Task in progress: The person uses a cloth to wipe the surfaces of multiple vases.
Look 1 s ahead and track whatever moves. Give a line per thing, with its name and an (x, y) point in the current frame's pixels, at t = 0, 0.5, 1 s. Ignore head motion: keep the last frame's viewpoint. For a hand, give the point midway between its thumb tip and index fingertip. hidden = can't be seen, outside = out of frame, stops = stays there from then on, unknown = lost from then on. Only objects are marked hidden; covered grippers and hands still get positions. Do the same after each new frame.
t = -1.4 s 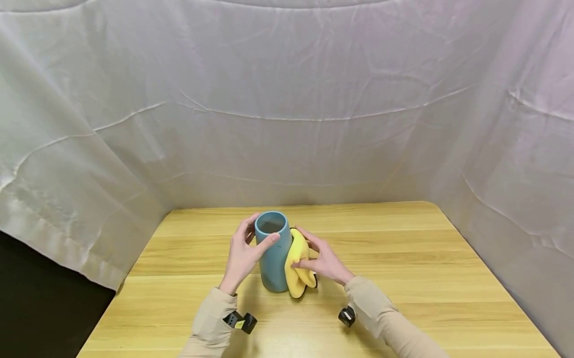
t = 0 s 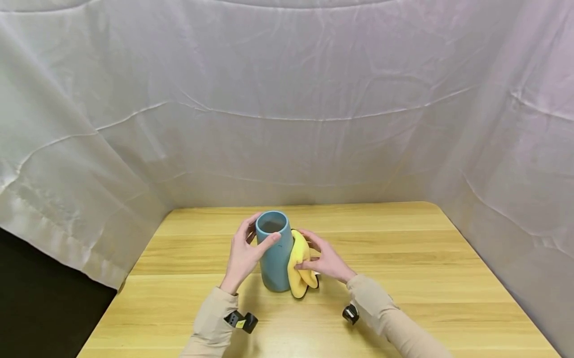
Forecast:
yellow cloth with black trim: (301, 265) (301, 262) (296, 242)
right hand: (297, 248) (296, 244) (291, 223)

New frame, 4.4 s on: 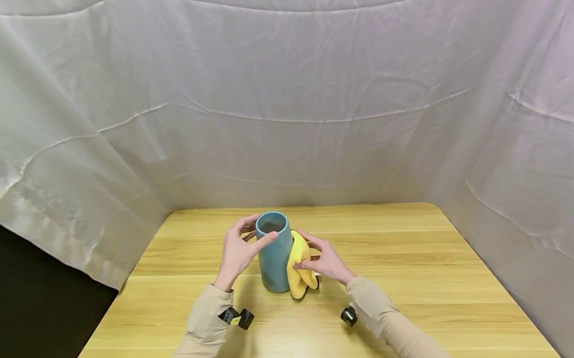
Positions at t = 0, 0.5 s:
yellow cloth with black trim: (301, 265) (298, 251)
right hand: (296, 247) (293, 233)

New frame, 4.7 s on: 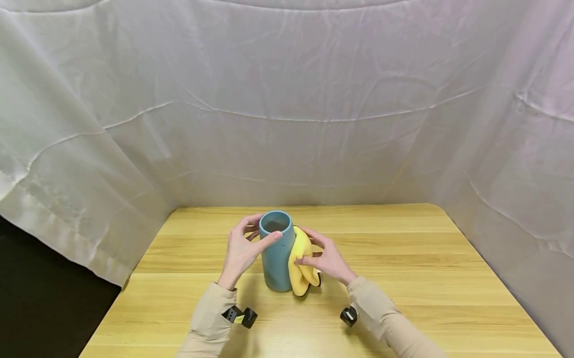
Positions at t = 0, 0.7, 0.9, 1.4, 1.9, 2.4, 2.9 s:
yellow cloth with black trim: (302, 262) (299, 246) (299, 247) (302, 258) (304, 266) (303, 265) (300, 251)
right hand: (298, 243) (294, 227) (294, 229) (296, 240) (298, 249) (297, 247) (295, 233)

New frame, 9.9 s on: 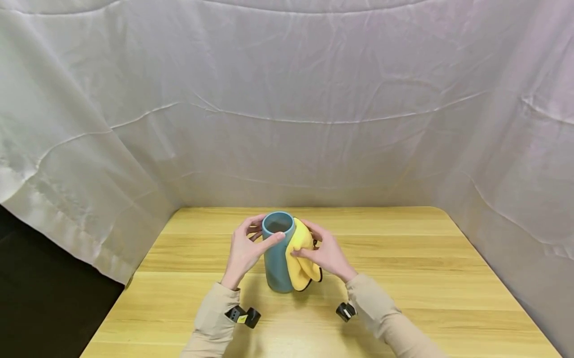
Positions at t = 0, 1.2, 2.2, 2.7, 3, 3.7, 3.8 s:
yellow cloth with black trim: (302, 255) (306, 269) (304, 264) (301, 250) (301, 251) (306, 271) (306, 271)
right hand: (295, 236) (299, 253) (297, 245) (294, 231) (294, 233) (299, 254) (299, 254)

